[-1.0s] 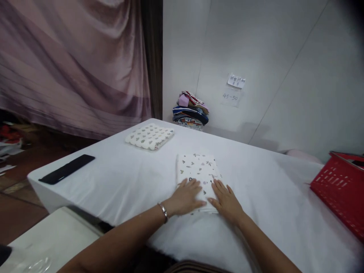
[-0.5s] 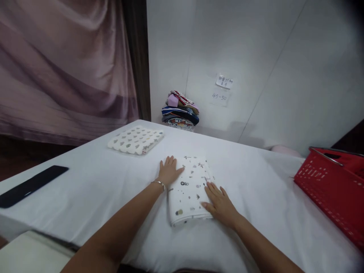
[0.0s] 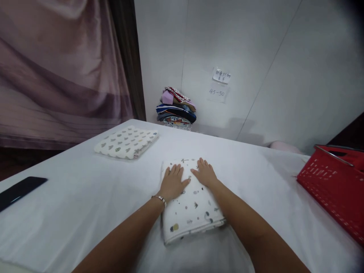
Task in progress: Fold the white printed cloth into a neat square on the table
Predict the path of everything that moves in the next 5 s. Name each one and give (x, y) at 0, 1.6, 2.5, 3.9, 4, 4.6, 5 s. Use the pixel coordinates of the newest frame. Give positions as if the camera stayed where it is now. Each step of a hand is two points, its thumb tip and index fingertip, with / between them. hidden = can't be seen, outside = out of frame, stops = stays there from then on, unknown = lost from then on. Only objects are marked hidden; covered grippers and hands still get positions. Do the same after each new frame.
white cloth with small prints: (189, 195) (188, 185) (193, 182) stops
left hand: (189, 180)/(184, 169) (175, 174)/(167, 164) (188, 172)/(188, 162) (179, 208)/(180, 202) (177, 208)/(180, 202) (166, 213)/(175, 200) (162, 214)/(173, 202)
right hand: (191, 169)/(196, 160) (215, 166)/(216, 161) (219, 186)/(219, 179) (207, 201)/(201, 193) stops

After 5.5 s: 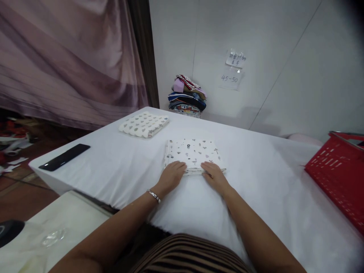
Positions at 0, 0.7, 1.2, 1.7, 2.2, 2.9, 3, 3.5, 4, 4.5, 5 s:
left hand: (184, 172)/(187, 168) (190, 170)/(190, 170) (191, 170)/(189, 171) (189, 177)/(195, 168) (189, 177)/(195, 167) (184, 180)/(189, 172) (179, 179)/(183, 173) (161, 163)/(162, 166) (169, 161)/(164, 166) (169, 153)/(165, 158) (168, 154)/(164, 155)
right hand: (204, 173)/(199, 166) (204, 171)/(200, 165) (204, 171)/(201, 168) (208, 168)/(205, 163) (221, 162)/(225, 169) (219, 165)/(223, 167) (219, 164)/(224, 160) (196, 177)/(193, 165) (197, 176)/(193, 166) (197, 176)/(193, 166) (195, 169)/(192, 162)

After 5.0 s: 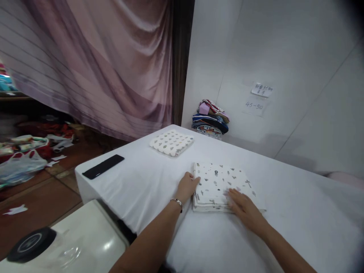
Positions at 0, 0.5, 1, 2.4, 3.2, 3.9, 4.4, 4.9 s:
white cloth with small prints: (222, 186) (221, 186) (222, 185) (220, 186) (259, 207) (262, 207) stops
left hand: (198, 178)/(193, 178) (198, 180)/(195, 184) (198, 179)/(196, 188) (198, 180)/(194, 186) (242, 206)/(237, 215) (243, 218)/(243, 226) (228, 198)/(230, 200) (233, 198)/(234, 203)
right hand: (230, 204)/(225, 192) (195, 164)/(194, 160) (194, 164)/(194, 162) (240, 180)/(245, 182) (270, 190)/(271, 183) (234, 198)/(234, 192) (238, 196)/(235, 194) (239, 202)/(233, 196)

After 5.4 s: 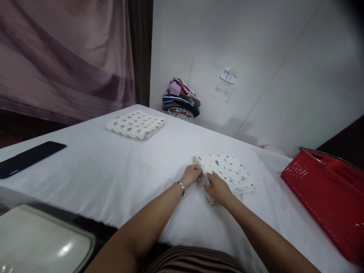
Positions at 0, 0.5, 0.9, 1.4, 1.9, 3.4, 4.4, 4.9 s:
left hand: (201, 172)/(201, 173) (203, 168)/(203, 172) (201, 167)/(200, 170) (196, 157)/(197, 157) (196, 159)/(199, 162) (196, 163)/(198, 165) stops
right hand: (207, 185)/(207, 181) (216, 195)/(211, 193) (215, 196)/(210, 196) (212, 198)/(209, 192) (212, 187)/(213, 191) (214, 193)/(211, 192) (215, 193)/(213, 194) (213, 196)/(211, 196)

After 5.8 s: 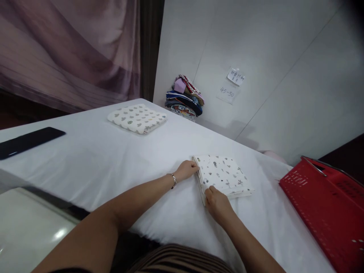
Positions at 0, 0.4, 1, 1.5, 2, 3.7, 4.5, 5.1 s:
white cloth with small prints: (221, 177) (221, 176) (221, 175) (223, 174) (214, 169) (220, 182) (216, 182) (213, 180)
left hand: (199, 168)/(196, 172) (200, 169)/(198, 172) (199, 165)/(197, 169) (202, 157)/(196, 161) (194, 152)/(187, 155) (204, 176)/(201, 164) (195, 191)/(196, 196) (194, 191)/(192, 195)
right hand: (210, 197)/(207, 198) (208, 200)/(207, 202) (191, 188)/(197, 170) (191, 187)/(198, 168) (181, 183)/(188, 167) unknown

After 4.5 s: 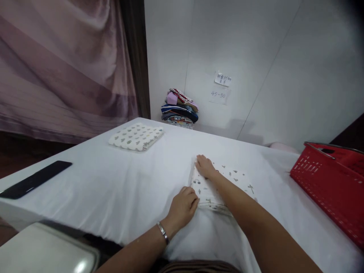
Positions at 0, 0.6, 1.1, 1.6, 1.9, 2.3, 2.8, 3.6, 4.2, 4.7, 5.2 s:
white cloth with small prints: (219, 185) (215, 184) (217, 182) (216, 182) (217, 183) (220, 184) (225, 186) (227, 187) (225, 187) (197, 174) (223, 174)
left hand: (198, 199)/(199, 204) (197, 198)/(196, 203) (197, 199)/(195, 204) (195, 194)/(197, 197) (194, 193)/(198, 194) (194, 193)/(198, 195) (196, 189)/(192, 179) (203, 184)/(195, 180) (197, 185)/(187, 171) (168, 176)/(159, 170) (216, 192)/(206, 176)
right hand: (197, 163)/(197, 157) (194, 156)/(197, 163) (199, 150)/(202, 160) (191, 156)/(196, 162) (192, 157)/(194, 157) (186, 169)/(190, 161) (240, 181)/(242, 173) (254, 196)/(249, 199) (249, 197)/(245, 195) (220, 182)/(216, 172) unknown

